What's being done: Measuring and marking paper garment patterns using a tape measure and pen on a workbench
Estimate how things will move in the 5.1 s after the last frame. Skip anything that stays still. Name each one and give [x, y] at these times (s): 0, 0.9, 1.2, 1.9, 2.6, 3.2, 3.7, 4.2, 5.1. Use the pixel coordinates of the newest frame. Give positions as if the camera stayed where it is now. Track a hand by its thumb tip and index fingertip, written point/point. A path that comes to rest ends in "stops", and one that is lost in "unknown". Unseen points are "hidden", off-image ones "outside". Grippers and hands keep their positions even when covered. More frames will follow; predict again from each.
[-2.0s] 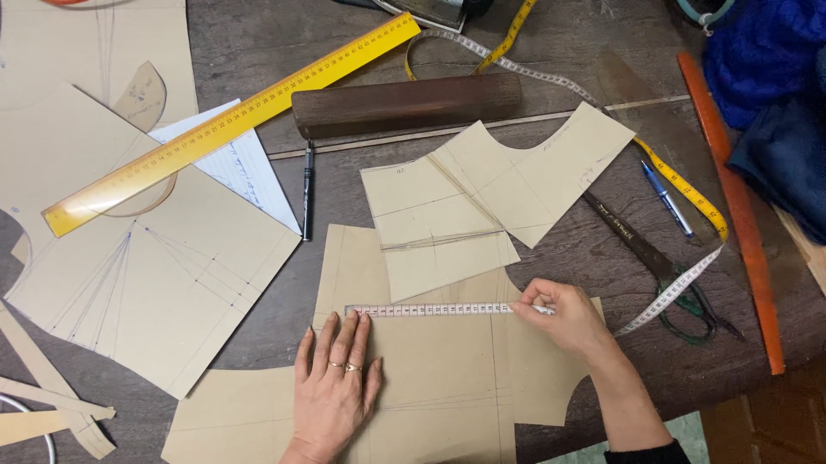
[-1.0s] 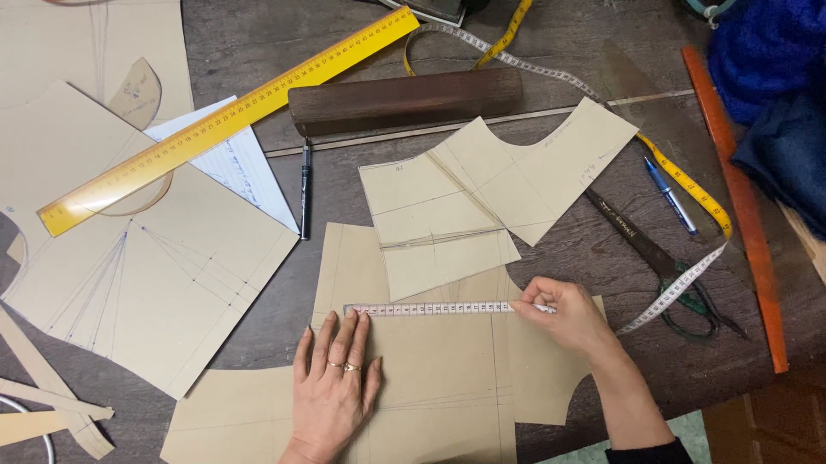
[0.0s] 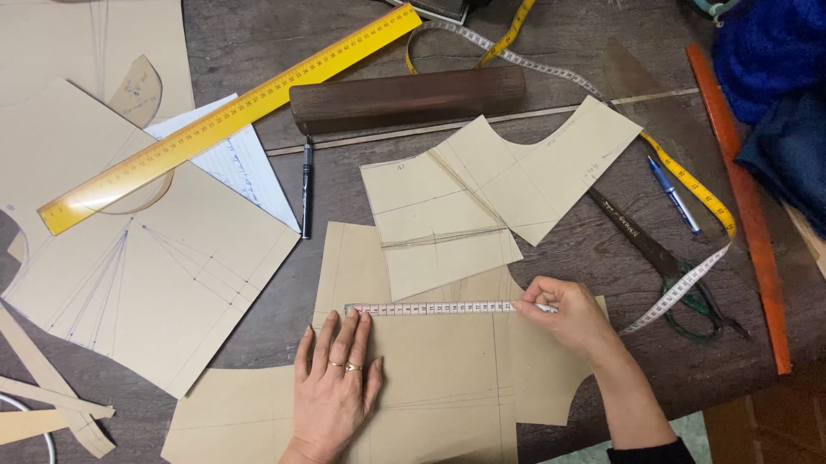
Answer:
yellow and white tape measure: [690, 183] [690, 183] [690, 183] [691, 183] [689, 181] [688, 181] [689, 181] [694, 183] [715, 191]
right hand: [517, 304]/[530, 314] [516, 304]/[531, 315] [516, 304]/[531, 314] [516, 303]/[532, 314] [516, 305]/[532, 316] [516, 304]/[532, 314] [515, 304]/[531, 315] [510, 303]/[525, 310] [521, 283]/[535, 300]

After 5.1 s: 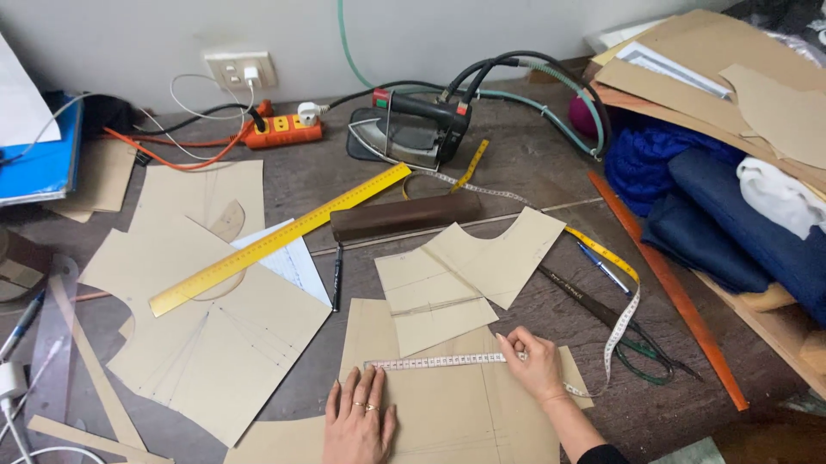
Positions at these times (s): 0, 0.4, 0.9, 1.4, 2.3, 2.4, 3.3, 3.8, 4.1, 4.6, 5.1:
small bodice pattern piece with folded darts: [462, 278] [462, 278] [462, 278] [462, 278] [462, 278] [462, 278] [462, 278] [462, 278] [462, 278] [454, 275] [452, 371]
left hand: [392, 404]/[380, 369] [393, 405]/[381, 369] [392, 405]/[380, 370] [393, 407]/[379, 370] [392, 406]/[380, 371] [391, 407]/[380, 371] [393, 403]/[383, 370] [393, 402]/[382, 370] [393, 400]/[383, 368] [394, 399]/[385, 372] [379, 420]/[374, 389]
right hand: [500, 339]/[514, 351] [499, 338]/[513, 350] [501, 337]/[515, 350] [501, 336]/[515, 350] [502, 336]/[516, 350] [502, 336]/[515, 351] [504, 350]/[514, 356] [688, 201]/[696, 192] [540, 275]/[535, 271] [516, 279]/[514, 272] [509, 382]/[501, 384]

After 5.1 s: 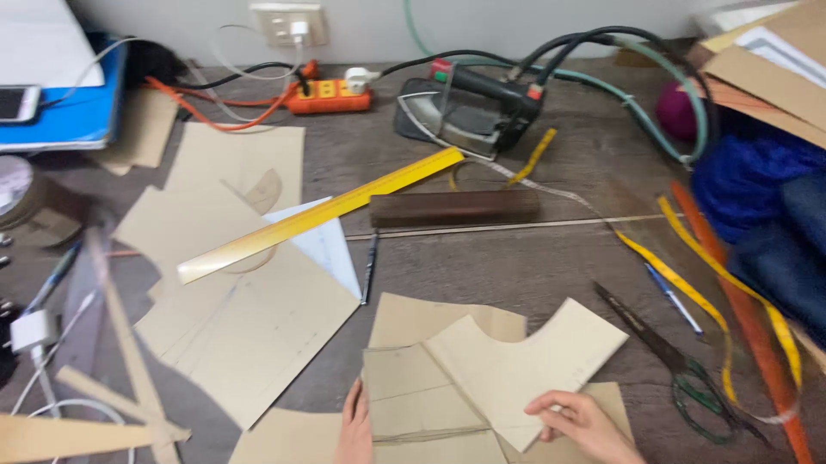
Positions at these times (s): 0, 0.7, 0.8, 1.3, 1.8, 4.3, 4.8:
small bodice pattern piece with folded darts: [475, 387] [576, 430] [583, 440] [485, 356] [491, 351] [515, 348] [499, 364]
left hand: [391, 426]/[390, 393] [412, 424]/[386, 421] [401, 448]/[377, 459] [385, 387]/[389, 383] [318, 436]/[316, 407] [269, 282]/[254, 267] [302, 285]/[296, 284]
right hand: [538, 414]/[528, 413] [586, 389]/[564, 386] [634, 420]/[597, 406] [559, 371]/[549, 352] [535, 354]/[525, 339] [552, 371]/[540, 368] [556, 371]/[545, 362]

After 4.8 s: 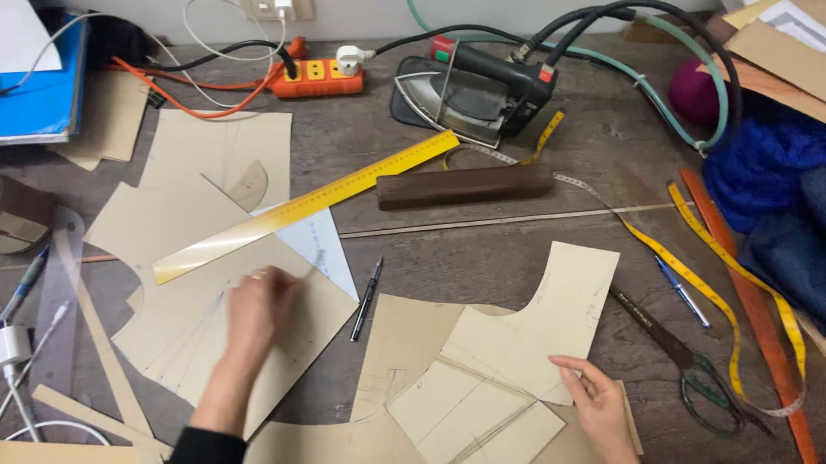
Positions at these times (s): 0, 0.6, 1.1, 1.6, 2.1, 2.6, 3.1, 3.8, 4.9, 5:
small bodice pattern piece with folded darts: [506, 365] [484, 388] [484, 388] [484, 388] [497, 383] [490, 374] [486, 315] stops
thin curved paper strip: hidden [475, 378] [489, 344] [479, 363] [496, 312] [500, 304] [500, 261] stops
left hand: [297, 288]/[291, 287] [463, 352]/[458, 360] [437, 368]/[433, 339] [459, 352]/[459, 357] [479, 371]/[480, 337] [448, 342]/[441, 341] [483, 292]/[487, 267] [492, 286]/[494, 254] stops
right hand: [565, 371]/[553, 361] [513, 371]/[485, 367] [488, 365]/[490, 364] [491, 364]/[493, 360] [513, 319]/[514, 325] [519, 312]/[519, 317] [515, 267]/[513, 271] [509, 263]/[511, 273] stops

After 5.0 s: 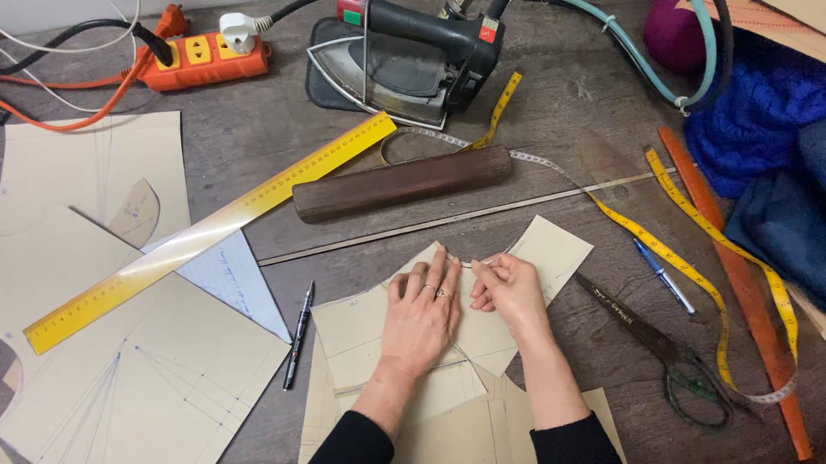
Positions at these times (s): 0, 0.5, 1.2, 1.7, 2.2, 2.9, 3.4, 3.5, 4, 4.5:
thin curved paper strip: [466, 264] [468, 264] [472, 263] [476, 263] [478, 263] [481, 263] [481, 263] [481, 262] [481, 264] [489, 263]
right hand: [472, 263]/[474, 274] [480, 262]/[482, 266] [528, 269]/[543, 253] [497, 291]/[491, 260] [506, 288]/[501, 253] [507, 282]/[501, 258] [503, 284]/[497, 262] [503, 284]/[493, 263] [503, 285]/[495, 265] [531, 270]/[514, 254]

